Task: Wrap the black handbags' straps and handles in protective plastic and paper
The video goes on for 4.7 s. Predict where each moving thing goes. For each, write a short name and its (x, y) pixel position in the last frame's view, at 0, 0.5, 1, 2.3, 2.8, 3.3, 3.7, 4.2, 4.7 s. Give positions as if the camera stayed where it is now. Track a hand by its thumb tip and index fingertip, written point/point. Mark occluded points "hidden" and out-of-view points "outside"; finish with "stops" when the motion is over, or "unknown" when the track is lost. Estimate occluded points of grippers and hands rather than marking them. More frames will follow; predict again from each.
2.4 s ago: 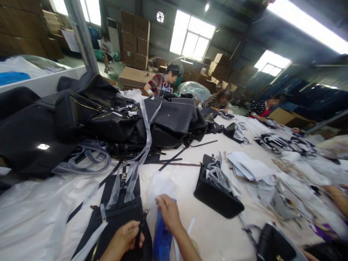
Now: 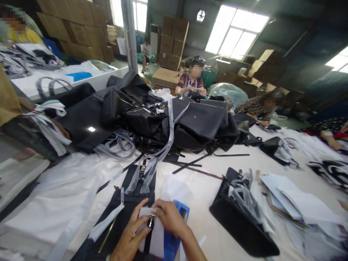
black handbag with gold zipper: (115, 228) (109, 238) (106, 241) (114, 230) stops
white wrapping paper: (153, 231) (150, 233) (151, 235) (152, 238) (156, 234) (154, 228) (153, 227) (161, 224) (162, 229)
left hand: (151, 226)/(155, 217) (148, 225)/(145, 200) (153, 229)/(158, 224) (153, 230)/(163, 225) (154, 221)/(162, 217) (156, 225)/(163, 218) (156, 222)/(161, 226) (158, 231)/(163, 220) (154, 241)/(169, 232)
right hand: (156, 210)/(152, 214) (153, 213)/(148, 217) (152, 234)/(154, 212) (161, 214)/(160, 217) (174, 214)/(167, 206) (159, 217)/(155, 210) (160, 214)/(156, 220) (167, 217)/(163, 223) (173, 223)/(169, 225)

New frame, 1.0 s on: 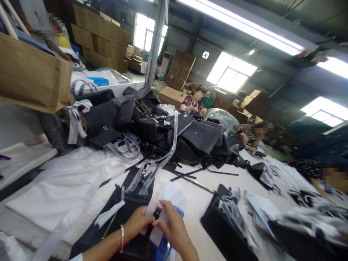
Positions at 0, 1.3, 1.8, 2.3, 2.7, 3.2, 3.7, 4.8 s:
black handbag with gold zipper: (115, 225) (120, 218) stops
white wrapping paper: (156, 223) (157, 225) (159, 225) (158, 219) (157, 218) (161, 219) (163, 222) (151, 225)
left hand: (158, 218)/(161, 217) (160, 216)/(166, 216) (160, 210)/(165, 210) (162, 214)/(165, 212) (161, 212)/(163, 220) (159, 225)/(163, 216) (155, 233)/(168, 227) (160, 220)/(157, 226)
right hand: (157, 222)/(160, 204) (165, 207)/(163, 210) (175, 210)/(167, 204) (162, 210)/(158, 206) (163, 208)/(158, 214) (168, 213)/(163, 219) (173, 217)/(169, 220) (170, 260)/outside

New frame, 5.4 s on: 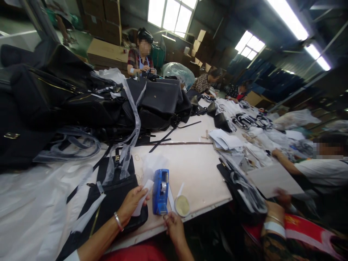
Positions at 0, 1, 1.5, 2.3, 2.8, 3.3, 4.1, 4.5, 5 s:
white wrapping paper: (142, 198) (139, 198) (139, 200) (133, 200) (136, 199) (136, 198) (140, 195) (141, 195) (139, 198)
left hand: (148, 189)/(148, 195) (144, 187)/(148, 191) (144, 187)/(148, 192) (135, 189)/(139, 190) (135, 197)/(141, 193) (142, 195)/(143, 195) (144, 190)/(145, 195) (145, 191)/(146, 196) (144, 195)/(143, 198)
right hand: (165, 214)/(166, 221) (150, 182)/(150, 178) (151, 179)/(148, 175) (139, 200)/(139, 195) (141, 202)/(145, 191) (140, 213)/(141, 195) (172, 163)/(172, 167) (169, 205)/(167, 206) (168, 211)/(167, 218)

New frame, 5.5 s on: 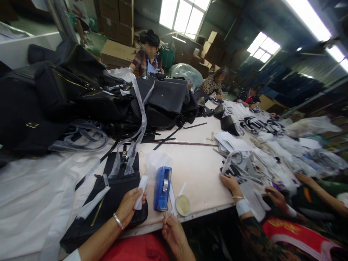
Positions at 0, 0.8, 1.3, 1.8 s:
left hand: (145, 190)/(145, 191) (149, 191)/(150, 193) (149, 195)/(150, 192) (144, 182)/(147, 191)
right hand: (166, 214)/(167, 216) (151, 189)/(147, 192) (151, 191)/(147, 184) (148, 187)/(149, 179)

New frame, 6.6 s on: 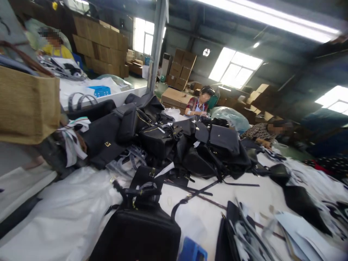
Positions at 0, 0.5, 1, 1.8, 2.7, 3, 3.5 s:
black handbag with loose straps: hidden (120, 248) (124, 253) (132, 244) (148, 217) (147, 214) (144, 222)

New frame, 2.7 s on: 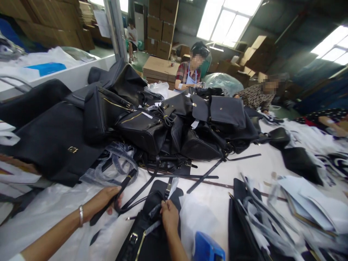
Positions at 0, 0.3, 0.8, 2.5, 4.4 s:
black handbag with loose straps: (150, 231) (147, 233) (143, 252) outside hidden
right hand: (165, 202)/(163, 211) (166, 204)/(163, 210) (172, 211)/(168, 217) outside unknown

